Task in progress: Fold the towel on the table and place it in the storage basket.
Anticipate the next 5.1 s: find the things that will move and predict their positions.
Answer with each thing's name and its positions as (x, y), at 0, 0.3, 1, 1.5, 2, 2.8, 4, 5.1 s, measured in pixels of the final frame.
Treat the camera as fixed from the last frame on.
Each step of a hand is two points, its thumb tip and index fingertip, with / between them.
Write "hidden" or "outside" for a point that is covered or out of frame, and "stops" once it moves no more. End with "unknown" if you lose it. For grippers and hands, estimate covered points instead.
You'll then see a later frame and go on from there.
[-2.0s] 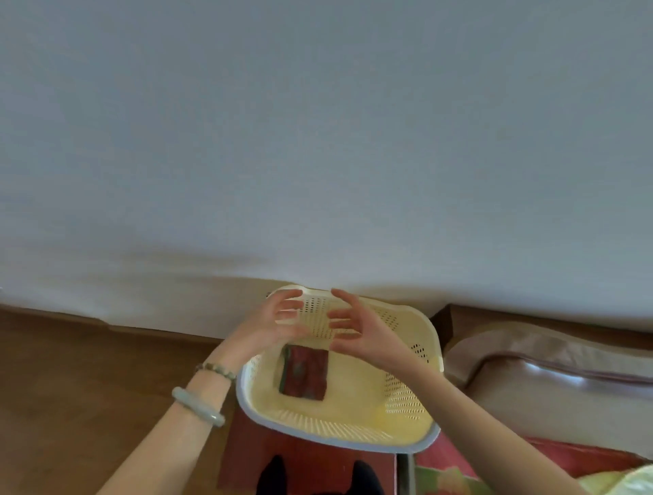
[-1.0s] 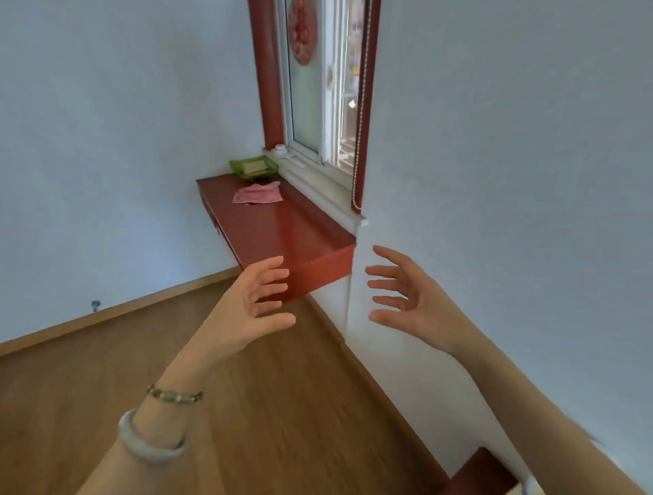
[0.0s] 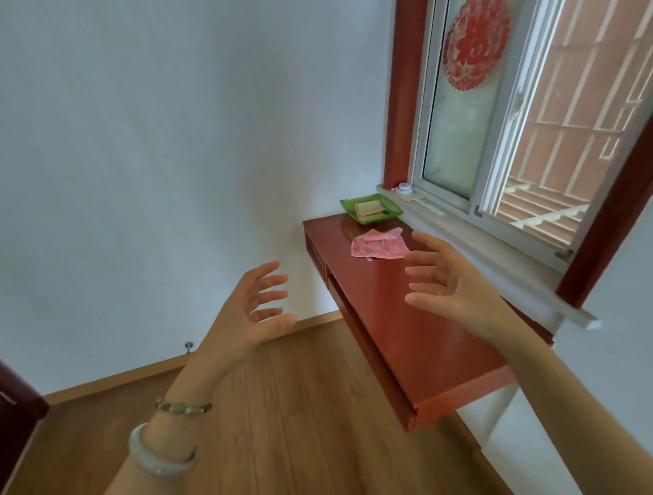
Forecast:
pink floral towel: (379, 245) (379, 245) (379, 245) (379, 245) (380, 246) (382, 244) (410, 214) (379, 262)
left hand: (301, 317)/(282, 262) (288, 246)/(278, 212) (290, 193)/(292, 172) (336, 210)/(342, 195) (356, 250)/(361, 246) (356, 239)/(356, 236) (388, 188)/(389, 187) (370, 232)/(372, 234)
right hand: (404, 297)/(409, 233) (363, 235)/(363, 186) (324, 193)/(337, 170) (374, 209)/(379, 193) (406, 247)/(404, 245) (404, 249)/(406, 251) (432, 213)/(431, 210) (400, 266)/(399, 265)

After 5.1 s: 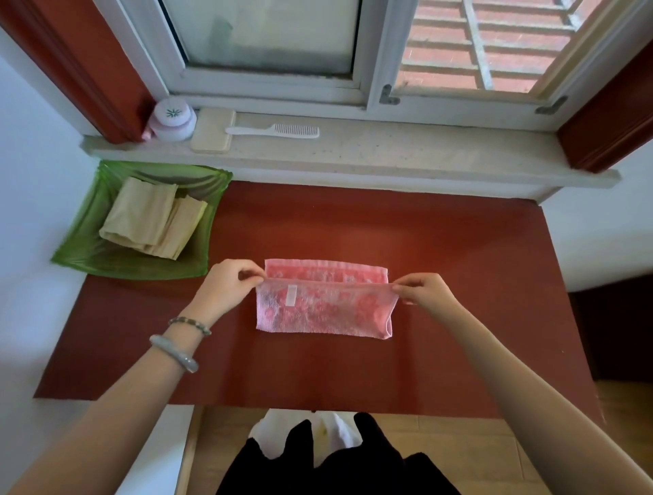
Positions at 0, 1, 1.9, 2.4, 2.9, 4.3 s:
pink floral towel: (325, 302) (323, 288) (306, 285) (286, 293) (291, 289) (324, 243)
left hand: (261, 279)/(268, 279) (362, 320)/(366, 313) (303, 305)/(303, 300) (253, 313)/(254, 311) (266, 283)/(263, 284) (286, 230)/(301, 222)
right hand: (394, 292)/(391, 291) (378, 268)/(381, 268) (310, 248)/(312, 241) (258, 260)/(259, 251) (315, 282)/(325, 271) (359, 245)/(349, 220)

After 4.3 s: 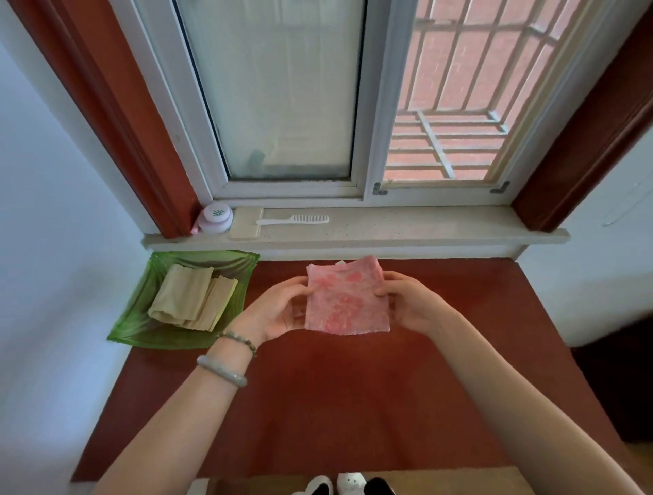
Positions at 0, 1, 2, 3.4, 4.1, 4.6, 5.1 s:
pink floral towel: (347, 298) outside outside outside outside outside outside
left hand: (316, 290)/(327, 283) outside outside outside outside outside outside
right hand: (375, 297)/(364, 279) outside outside outside outside outside outside

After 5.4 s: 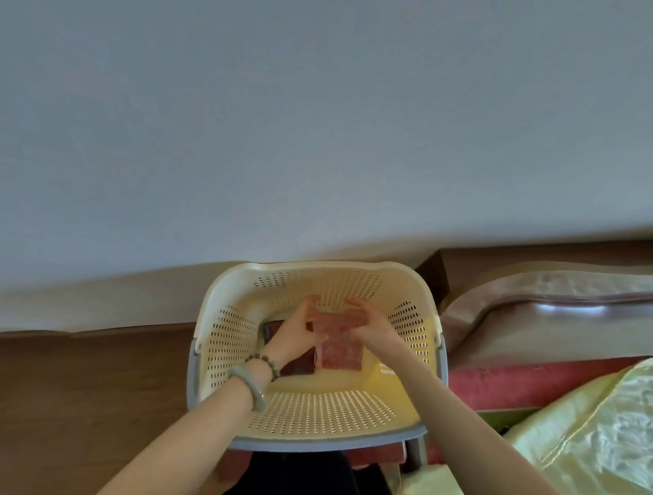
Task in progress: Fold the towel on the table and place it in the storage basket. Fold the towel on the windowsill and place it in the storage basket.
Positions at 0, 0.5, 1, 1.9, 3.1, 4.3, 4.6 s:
left hand: (330, 336)/(319, 296) (306, 382)/(291, 260) unknown
right hand: (349, 337)/(343, 300) (401, 373)/(392, 277) unknown

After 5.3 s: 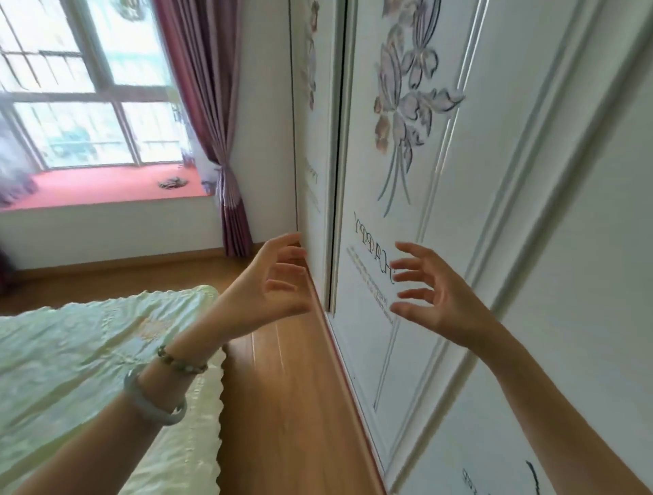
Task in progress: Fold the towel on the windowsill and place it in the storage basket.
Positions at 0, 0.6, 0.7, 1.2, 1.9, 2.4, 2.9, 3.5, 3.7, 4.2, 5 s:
left hand: (317, 306)/(304, 233) (243, 196)/(229, 169) (235, 186)/(221, 159) (208, 167)/(200, 145) (195, 145)/(192, 140) (167, 134)/(165, 130) (141, 134)/(139, 129) (136, 135)/(136, 131) (135, 137)/(137, 133) (137, 154)/(140, 152) (153, 183)/(158, 182)
right hand: (386, 307)/(396, 244) (279, 198)/(279, 167) (269, 184)/(269, 155) (238, 157)/(233, 141) (215, 137)/(209, 130) (184, 130)/(178, 126) (156, 131)/(150, 125) (155, 130)/(151, 124) (154, 133)/(151, 128) (155, 153)/(155, 152) (170, 188)/(171, 188)

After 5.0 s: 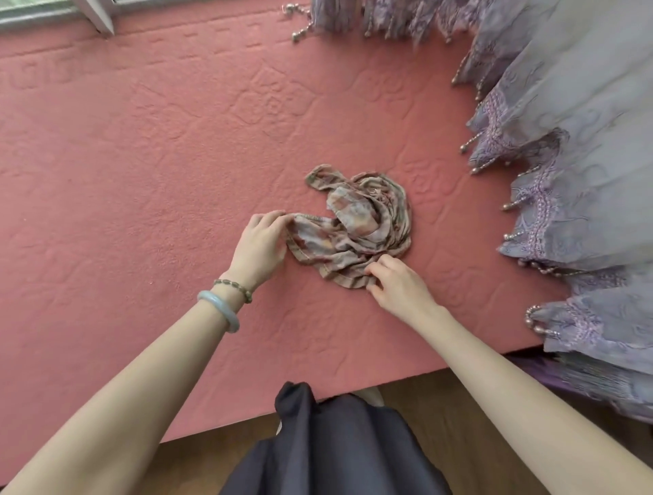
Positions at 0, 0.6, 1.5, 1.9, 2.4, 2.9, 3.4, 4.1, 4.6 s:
beige and brown printed towel: (352, 227) (344, 215) outside hidden (262, 299) (283, 293) (286, 253) stops
left hand: (277, 239)/(287, 217) (214, 226)/(230, 223) unknown
right hand: (370, 285)/(370, 276) (452, 204)/(435, 201) unknown

